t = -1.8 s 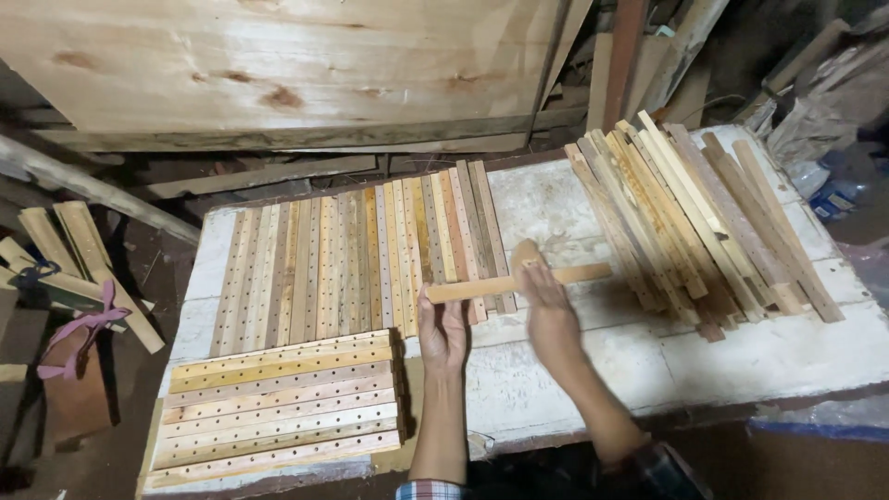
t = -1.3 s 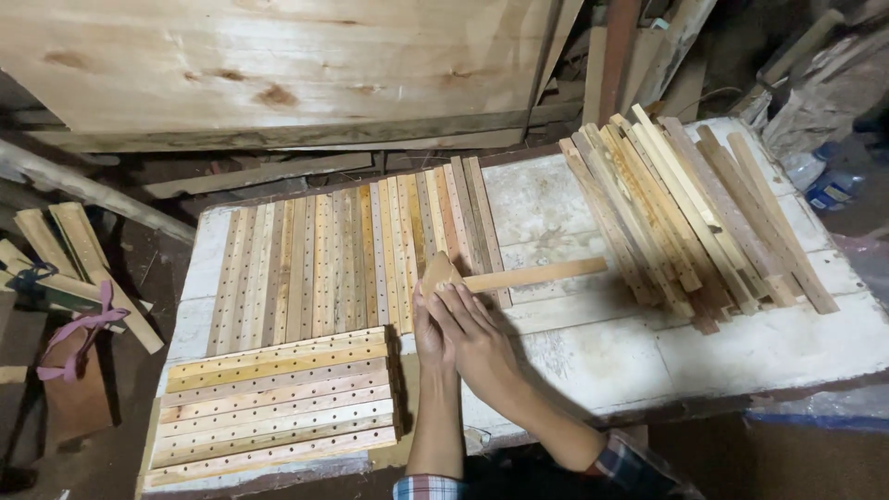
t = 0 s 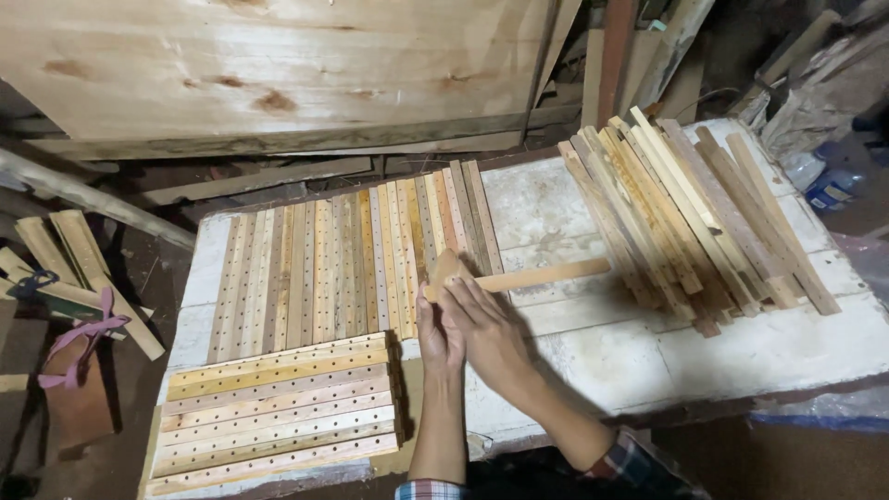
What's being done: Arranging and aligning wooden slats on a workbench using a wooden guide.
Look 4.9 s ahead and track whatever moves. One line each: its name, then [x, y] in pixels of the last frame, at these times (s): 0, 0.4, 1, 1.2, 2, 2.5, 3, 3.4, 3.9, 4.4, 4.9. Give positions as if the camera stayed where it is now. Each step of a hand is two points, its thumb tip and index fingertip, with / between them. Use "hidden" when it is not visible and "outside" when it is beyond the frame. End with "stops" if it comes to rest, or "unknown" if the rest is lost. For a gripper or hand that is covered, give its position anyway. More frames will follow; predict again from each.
orange-tan drilled wooden slat: [517, 279] [514, 277] [516, 285] [514, 286] [519, 285] [515, 285] [519, 286] [519, 284] [513, 279] [522, 284] [372, 368]
folded brown sandpaper disc: [449, 272] [585, 254] [514, 268] [594, 262] [548, 265] [589, 261] [494, 272] [499, 271] [599, 252] [628, 257] [511, 314]
left hand: [426, 295]/[427, 277] [425, 296]/[423, 278] [425, 300]/[424, 290] [426, 301]/[423, 292] [430, 302]/[429, 294] [430, 301]/[429, 293] [429, 301]/[428, 293] [430, 302]/[429, 293] [420, 295]/[420, 288] [421, 295]/[417, 288] [242, 411]/[230, 383]
right hand: [476, 314]/[449, 292] [588, 286]/[578, 260] [529, 309]/[507, 279] [592, 292]/[582, 269] [549, 297]/[531, 269] [590, 290]/[579, 264] [516, 311]/[494, 283] [508, 307]/[493, 282] [611, 283]/[605, 269] [651, 284]/[655, 268] [534, 323]/[529, 309]

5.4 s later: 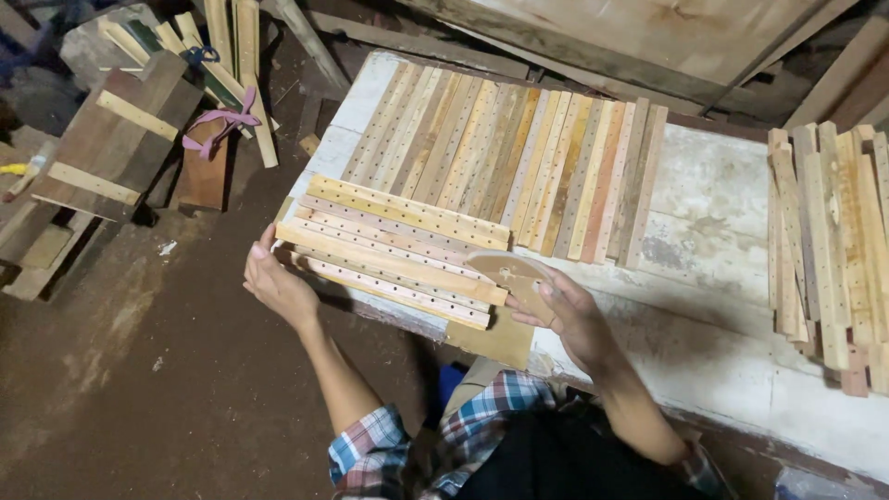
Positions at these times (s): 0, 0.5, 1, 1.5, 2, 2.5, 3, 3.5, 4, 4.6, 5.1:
pale yellow drilled wooden slat: [818, 243] [818, 243] [818, 243] [818, 243] [818, 243] [772, 221] [692, 214] [642, 240] stops
folded brown sandpaper disc: [514, 281] [500, 287] [501, 293] [661, 308] [818, 373] [802, 341] [763, 280] [670, 228] [661, 214] [672, 219] [736, 248]
left hand: [255, 252]/[271, 230] [252, 259]/[275, 238] [262, 249]/[270, 235] [440, 255]/[441, 240] [797, 348]/[803, 339] [788, 317]/[767, 282] [638, 227]/[634, 216] [566, 208]/[584, 209] [560, 200]/[570, 192] [558, 200]/[569, 195] [556, 202]/[564, 196]
right hand: [543, 285]/[534, 256] [529, 289]/[516, 261] [533, 295]/[520, 266] [692, 326]/[681, 302] [843, 389]/[847, 381] [827, 356]/[829, 343] [783, 305]/[761, 301] [656, 268]/[653, 235] [644, 254]/[641, 220] [656, 257]/[655, 225] [702, 277]/[712, 243]

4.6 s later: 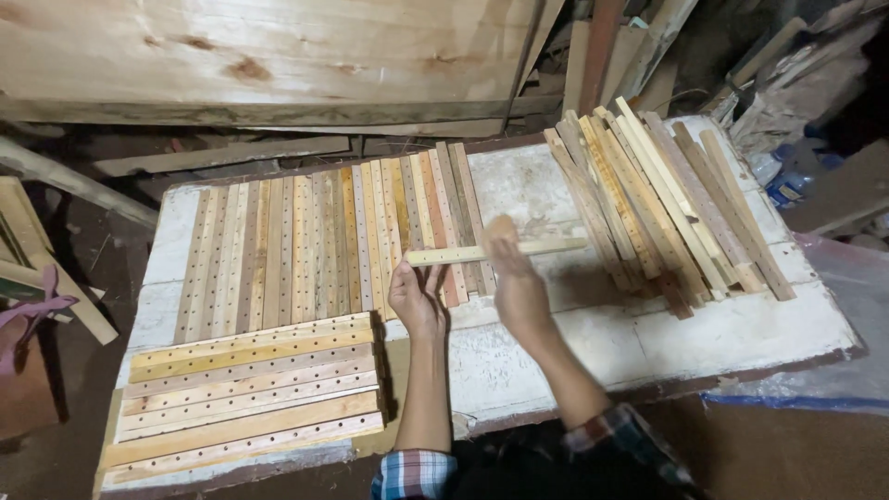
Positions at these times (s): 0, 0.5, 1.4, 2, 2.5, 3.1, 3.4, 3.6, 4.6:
pale yellow drilled wooden slat: [496, 251] [493, 251] [490, 257] [476, 264] [481, 265] [482, 264] [483, 263] stops
folded brown sandpaper disc: [500, 237] [559, 237] [455, 248] [561, 246] [530, 245] [569, 247] [573, 248] [512, 248] [512, 249]
left hand: [402, 262]/[410, 253] [402, 264]/[408, 254] [398, 272]/[402, 261] [378, 278]/[382, 263] [388, 277]/[390, 262] [388, 277]/[390, 262] [388, 277]/[393, 264] [388, 275]/[394, 263] [395, 278]/[399, 267]
right hand: [504, 274]/[490, 248] [549, 270]/[541, 241] [471, 292]/[448, 264] [556, 275]/[548, 249] [550, 280]/[533, 251] [572, 287]/[559, 252] [572, 286]/[558, 252] [521, 283]/[504, 259] [523, 281]/[503, 256]

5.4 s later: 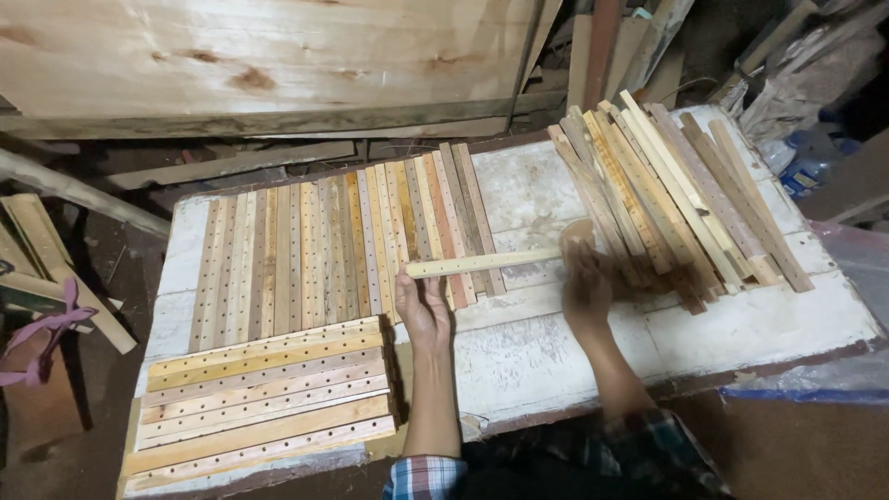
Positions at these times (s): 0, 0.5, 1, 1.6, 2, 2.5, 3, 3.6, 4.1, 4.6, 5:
pale yellow drilled wooden slat: [496, 260] [495, 261] [478, 264] [475, 265] [475, 267] [490, 266] [492, 264] stops
folded brown sandpaper disc: [578, 240] [496, 246] [555, 238] [547, 240] [555, 244] [569, 252] [541, 250] [540, 252] [536, 260] [437, 268] [530, 259]
left hand: [402, 277]/[406, 266] [402, 279]/[405, 269] [383, 281]/[384, 266] [380, 281]/[382, 265] [381, 280]/[384, 265] [396, 275]/[400, 264] [398, 275]/[402, 263] [398, 274]/[402, 263] [402, 275]/[405, 265] stops
right hand: [573, 269]/[563, 244] [504, 285]/[484, 259] [554, 272]/[544, 249] [540, 278]/[532, 250] [544, 278]/[532, 256] [590, 258]/[584, 235] [554, 280]/[552, 257] [548, 280]/[535, 257] [540, 291]/[532, 269] [438, 299]/[438, 271] [508, 282]/[515, 254]

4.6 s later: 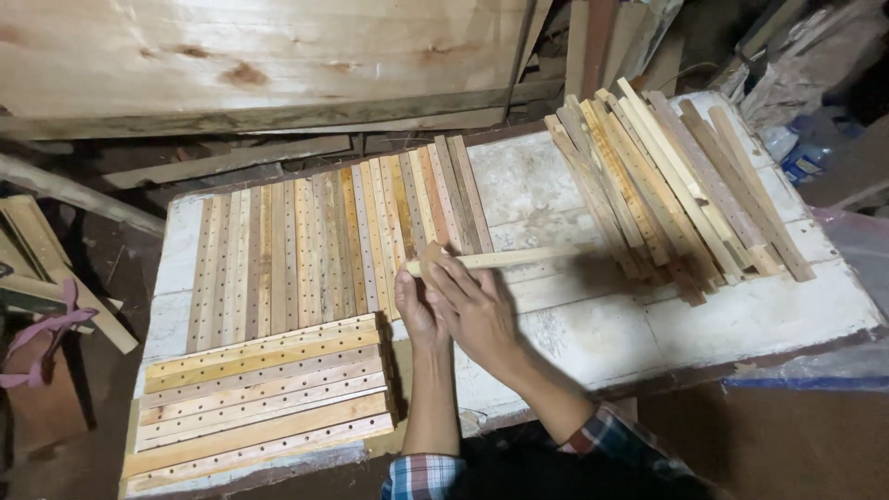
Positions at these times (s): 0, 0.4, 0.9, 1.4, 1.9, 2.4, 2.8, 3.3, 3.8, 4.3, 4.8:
folded brown sandpaper disc: [435, 262] [530, 252] [567, 250] [524, 249] [557, 244] [576, 244] [587, 241] [578, 244] [554, 245] [553, 243] [459, 254]
right hand: [436, 295]/[436, 266] [507, 275]/[514, 246] [551, 273]/[555, 253] [515, 276]/[513, 251] [553, 265]/[552, 250] [573, 259]/[575, 239] [575, 259]/[578, 240] [574, 258]/[574, 240] [535, 265]/[535, 242] [534, 262]/[530, 245] [457, 281]/[446, 261]

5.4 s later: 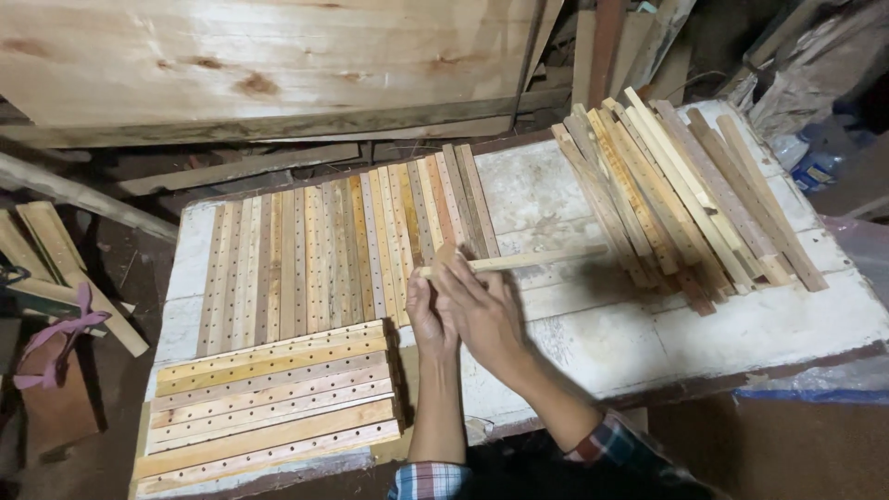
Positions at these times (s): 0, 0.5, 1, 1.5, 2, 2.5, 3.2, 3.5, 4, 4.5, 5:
folded brown sandpaper disc: [447, 262] [487, 257] [594, 250] [589, 260] [522, 257] [522, 259] [582, 254] [485, 262] [582, 255] [532, 258] [427, 274]
right hand: [445, 295]/[439, 270] [489, 271]/[479, 255] [586, 262]/[587, 259] [577, 262]/[582, 261] [518, 286]/[510, 262] [518, 287]/[514, 263] [554, 271]/[552, 251] [471, 290]/[471, 262] [565, 268]/[568, 254] [503, 284]/[502, 262] [451, 299]/[440, 274]

